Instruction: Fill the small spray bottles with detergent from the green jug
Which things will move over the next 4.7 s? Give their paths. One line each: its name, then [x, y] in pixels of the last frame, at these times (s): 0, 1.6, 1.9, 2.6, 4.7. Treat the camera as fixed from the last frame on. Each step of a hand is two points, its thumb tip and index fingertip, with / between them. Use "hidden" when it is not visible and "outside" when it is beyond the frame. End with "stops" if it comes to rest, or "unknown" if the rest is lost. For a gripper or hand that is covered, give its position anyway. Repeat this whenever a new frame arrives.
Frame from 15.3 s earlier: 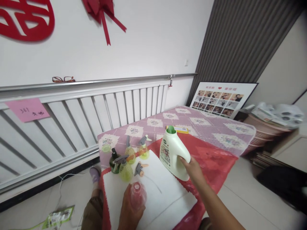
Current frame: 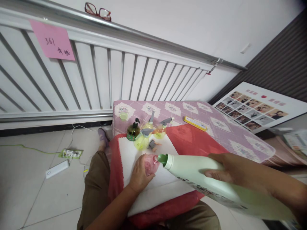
pale green detergent jug: hidden [217, 182] [216, 172] [214, 160] [191, 154]

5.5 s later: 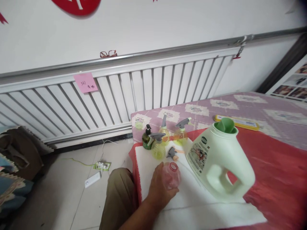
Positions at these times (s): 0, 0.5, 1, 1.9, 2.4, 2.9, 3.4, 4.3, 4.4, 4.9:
grey and orange trigger spray head: [173, 153] [173, 154] [175, 147] [212, 150] [182, 158] [181, 162] [180, 162] [182, 162] [181, 162] [179, 163]

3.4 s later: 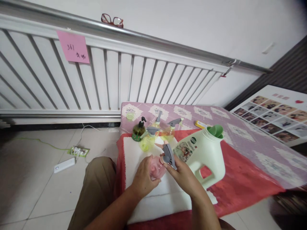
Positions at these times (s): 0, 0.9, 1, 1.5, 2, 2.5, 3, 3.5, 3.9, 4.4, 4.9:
pink translucent bottle: [156, 168] [157, 168] [156, 168] [157, 168] [156, 168] [156, 168] [157, 168] [156, 169] [156, 168] [154, 170] [161, 176]
left hand: [156, 180]/[152, 156] [157, 180]/[152, 156] [157, 180]/[152, 156] [157, 180]/[152, 156] [157, 180]/[152, 156] [157, 180]/[152, 156] [158, 181]/[153, 157] [157, 180]/[152, 156] [157, 180]/[152, 157] [150, 179]/[152, 157] [166, 167]/[162, 160]

